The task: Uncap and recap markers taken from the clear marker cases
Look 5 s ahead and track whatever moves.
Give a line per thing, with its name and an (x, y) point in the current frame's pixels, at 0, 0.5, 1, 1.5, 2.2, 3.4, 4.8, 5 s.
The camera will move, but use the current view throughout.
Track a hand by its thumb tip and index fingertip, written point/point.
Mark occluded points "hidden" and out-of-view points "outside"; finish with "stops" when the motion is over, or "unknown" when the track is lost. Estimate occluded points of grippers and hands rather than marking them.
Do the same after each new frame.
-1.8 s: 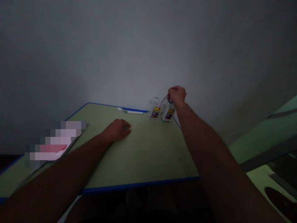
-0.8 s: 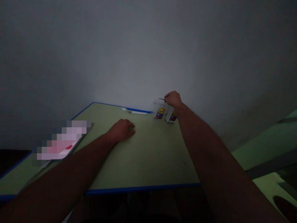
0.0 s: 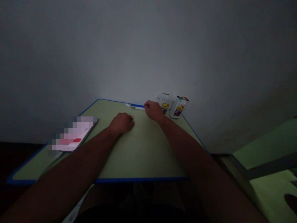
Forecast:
white marker with blue end: (141, 108) (141, 109) (143, 113) (149, 119) (153, 118) (154, 115) (152, 114) (152, 116)
white and blue marker cap: (128, 105) (128, 105) (128, 105) (128, 105) (128, 105) (138, 105) (137, 117) (137, 123)
left hand: (134, 122)/(133, 121) (131, 121)/(130, 120) (132, 121)/(130, 120) (132, 121)/(130, 119) (131, 113)/(128, 110) (134, 110)/(138, 103) (138, 119)/(139, 118) (139, 125)/(138, 123)
right hand: (146, 106)/(144, 106) (143, 113)/(142, 109) (144, 115)/(145, 114) (148, 117)/(149, 121) (150, 115)/(151, 119) (152, 112)/(151, 115) (150, 113)/(150, 114) (150, 114)/(149, 115)

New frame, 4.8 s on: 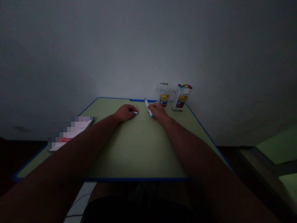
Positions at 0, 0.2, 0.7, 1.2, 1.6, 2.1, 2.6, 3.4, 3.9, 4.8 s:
white marker with blue end: (149, 108) (149, 110) (147, 114) (148, 117) stops
white and blue marker cap: (135, 113) (134, 119) (131, 115) stops
left hand: (136, 114)/(137, 114) (135, 121)/(135, 119) (133, 118)/(131, 115) (132, 116)/(130, 114) stops
right hand: (148, 107)/(148, 108) (148, 108)/(147, 109) (146, 112)/(146, 110) (147, 116)/(146, 114) (146, 116)/(145, 114) (146, 116)/(146, 114) (146, 116)/(145, 115) (145, 117)/(145, 115) stops

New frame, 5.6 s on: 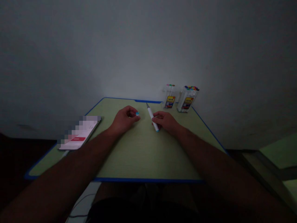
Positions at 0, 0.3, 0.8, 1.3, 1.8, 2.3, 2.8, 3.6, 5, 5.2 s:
white marker with blue end: (153, 118) (153, 118) (149, 124) (149, 126) (149, 126) (149, 121) (148, 121) (144, 120) (150, 110) (150, 111)
white and blue marker cap: (137, 114) (135, 112) (133, 111) (136, 114) (136, 114) (137, 112) (137, 111) (131, 110) (134, 111) (134, 112)
left hand: (140, 118)/(136, 114) (139, 114)/(135, 110) (134, 109)/(131, 108) (138, 113)/(135, 110) (139, 114)/(136, 112) (141, 114)/(139, 112) (142, 113)/(140, 110) (134, 110)/(132, 108) (135, 113)/(133, 110) (135, 114)/(133, 111)
right hand: (151, 120)/(152, 118) (151, 120)/(153, 119) (149, 126)/(151, 125) (148, 128)/(149, 127) (148, 128)/(149, 127) (149, 124)/(149, 122) (148, 124)/(148, 122) (148, 122)/(146, 119) (160, 109)/(162, 109) (160, 109)/(162, 110)

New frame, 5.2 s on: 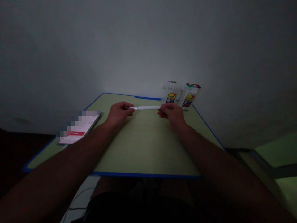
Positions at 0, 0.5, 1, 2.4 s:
white marker with blue end: (150, 107) (149, 113) (148, 113) (146, 111)
white and blue marker cap: (134, 108) (133, 114) (132, 113) (129, 111)
left hand: (135, 110)/(133, 107) (135, 116)/(134, 114) (136, 116)/(136, 114) (139, 115)/(139, 111)
right hand: (160, 106)/(163, 106) (158, 114)/(159, 112) stops

